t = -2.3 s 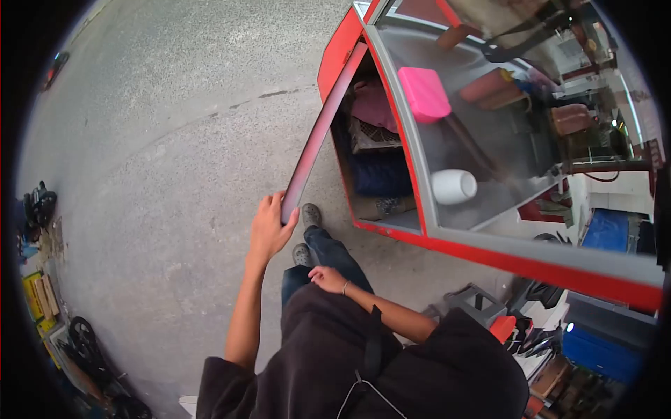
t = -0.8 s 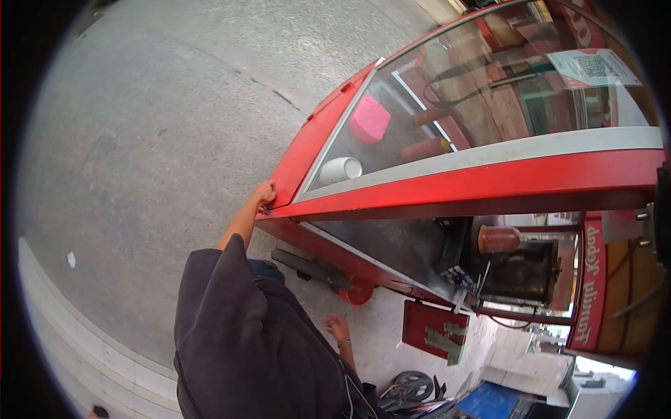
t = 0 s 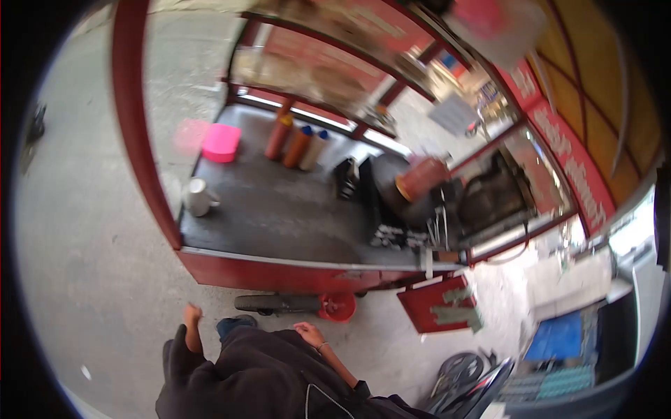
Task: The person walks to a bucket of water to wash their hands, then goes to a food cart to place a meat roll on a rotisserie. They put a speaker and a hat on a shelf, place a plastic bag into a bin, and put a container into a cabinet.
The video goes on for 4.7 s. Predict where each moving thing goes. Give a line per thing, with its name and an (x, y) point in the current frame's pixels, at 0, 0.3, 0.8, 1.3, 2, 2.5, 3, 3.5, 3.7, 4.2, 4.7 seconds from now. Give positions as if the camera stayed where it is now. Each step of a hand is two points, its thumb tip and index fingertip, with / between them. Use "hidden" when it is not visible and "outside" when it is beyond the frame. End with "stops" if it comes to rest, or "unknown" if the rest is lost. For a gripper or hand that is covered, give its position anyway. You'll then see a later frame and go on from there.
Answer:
wrapped kebab meat roll: (421, 178) (421, 178) (423, 178) (424, 180) hidden hidden hidden (505, 271) hidden hidden hidden
metal spit rod with disc: hidden (441, 219) (441, 219) (441, 219) (441, 219) (441, 219) (473, 182) (471, 185) (469, 185) (469, 189) (478, 187)
left hand: (197, 308)/(192, 305) (293, 342)/(281, 344) (433, 187)/(419, 165) (440, 187)/(427, 167) (493, 236)/(490, 225) (445, 239)/(447, 240) (487, 187)/(488, 187) (488, 182)/(489, 178) (486, 179)/(487, 177) (486, 181)/(486, 179) (495, 190)/(495, 187)
right hand: (296, 329)/(294, 327) (338, 360)/(335, 360) (407, 320)/(405, 315) (463, 266)/(461, 258) unknown

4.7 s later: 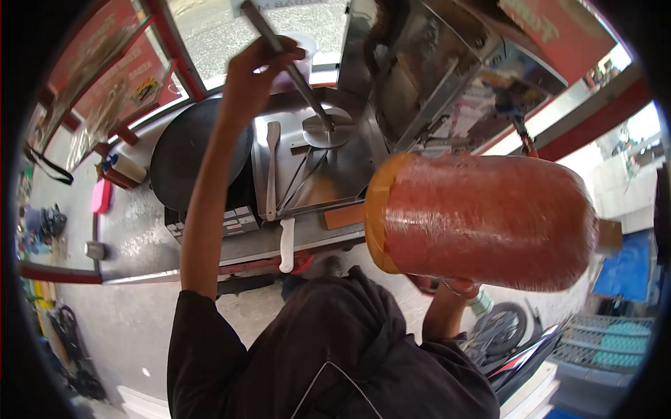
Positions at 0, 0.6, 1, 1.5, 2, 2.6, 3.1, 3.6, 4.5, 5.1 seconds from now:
wrapped kebab meat roll: hidden outside outside (339, 30) (326, 84) (332, 86) (343, 83) (348, 81) (346, 84) (342, 86)
metal spit rod with disc: (292, 71) (352, 40) (359, 33) (327, 109) (362, 3) stops
left hand: (290, 57)/(293, 47) (336, 70)/(333, 55) (337, 65)/(336, 48) (318, 116)/(308, 107) (313, 118)/(309, 116) outside outside outside outside (149, 218)/(134, 207)

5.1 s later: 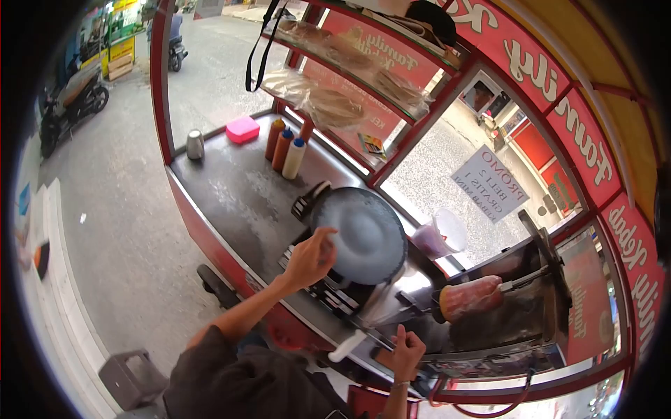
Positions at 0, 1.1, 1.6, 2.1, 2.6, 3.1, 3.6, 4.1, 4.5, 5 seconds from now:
white tissue sheet: hidden hidden outside outside outside (153, 20) (29, 205) hidden hidden hidden
left hand: (335, 253)/(337, 234) (187, 284)/(185, 287) (164, 253)/(163, 259) (178, 203)/(177, 209) (183, 207)/(182, 213) (158, 149)/(171, 153) (45, 119)/(52, 101) unknown
right hand: (396, 332)/(398, 333) (269, 142)/(274, 128) outside outside outside outside unknown

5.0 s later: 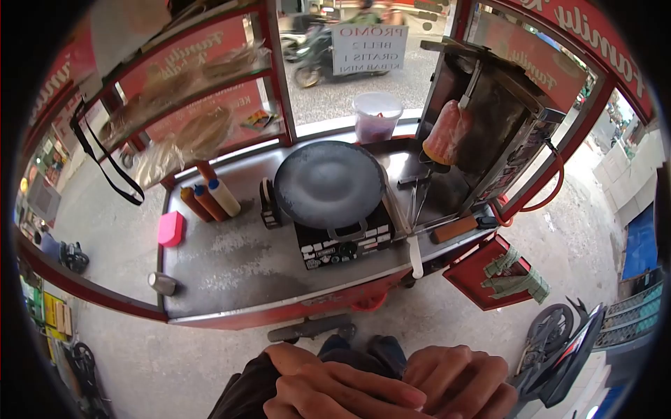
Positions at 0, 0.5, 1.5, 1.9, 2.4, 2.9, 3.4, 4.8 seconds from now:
white tissue sheet: hidden hidden hidden (384, 302) (394, 317) stops
small white speaker: (124, 50) (124, 50) (124, 50) (124, 50) (124, 50) (124, 50) (120, 54) (213, 272)
left hand: outside (529, 386)/(522, 377) (388, 338)/(388, 340) (331, 368)/(328, 369) (276, 375)/(277, 376) (264, 331)/(269, 334) (220, 329)/(228, 334) (182, 278)/(191, 276)
right hand: outside (536, 380)/(536, 369) (403, 340)/(398, 332) (388, 307)/(390, 309) (383, 342)/(381, 344) (193, 240)/(195, 239) (95, 87)/(101, 74) (216, 282)/(215, 263)

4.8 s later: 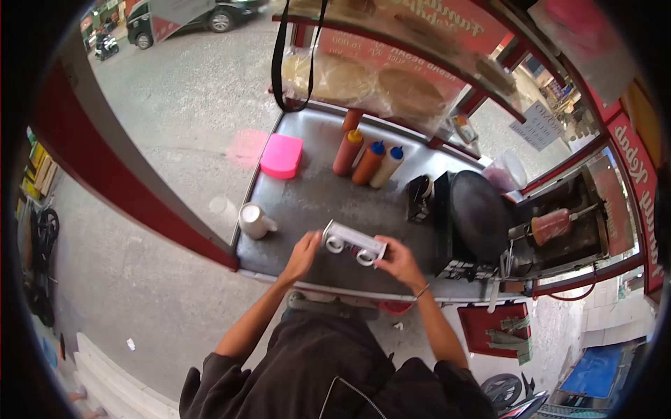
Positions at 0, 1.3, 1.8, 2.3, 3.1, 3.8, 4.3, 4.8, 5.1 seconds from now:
maroon bag with black strap: hidden outside hidden (588, 179) (471, 353) (453, 299) hidden hidden hidden
left hand: (317, 236)/(322, 236) (313, 240)/(317, 232) (295, 222)/(294, 201) (441, 278)/(442, 255) (476, 355)/(479, 342) (431, 334)/(428, 324) (427, 339)/(422, 333) (408, 352)/(398, 353) (381, 367)/(374, 369)
right hand: (377, 263)/(378, 240) outside unknown

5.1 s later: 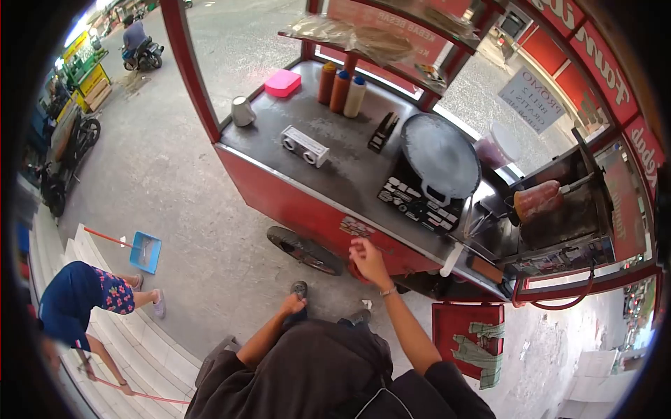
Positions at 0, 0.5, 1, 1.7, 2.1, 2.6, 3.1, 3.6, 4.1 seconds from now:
small white speaker: (304, 147) (304, 147) (303, 139) outside outside outside stops
left hand: (306, 300)/(299, 302) (274, 166)/(275, 165) (279, 136)/(279, 128) (260, 129)/(264, 128) (251, 135)/(255, 134) (245, 134)/(248, 133) (247, 137)/(252, 136) (248, 138)/(251, 136) (255, 125)/(258, 123)
right hand: (354, 250)/(354, 244) (326, 174)/(333, 162) (316, 149)/(326, 140) outside outside outside outside outside outside

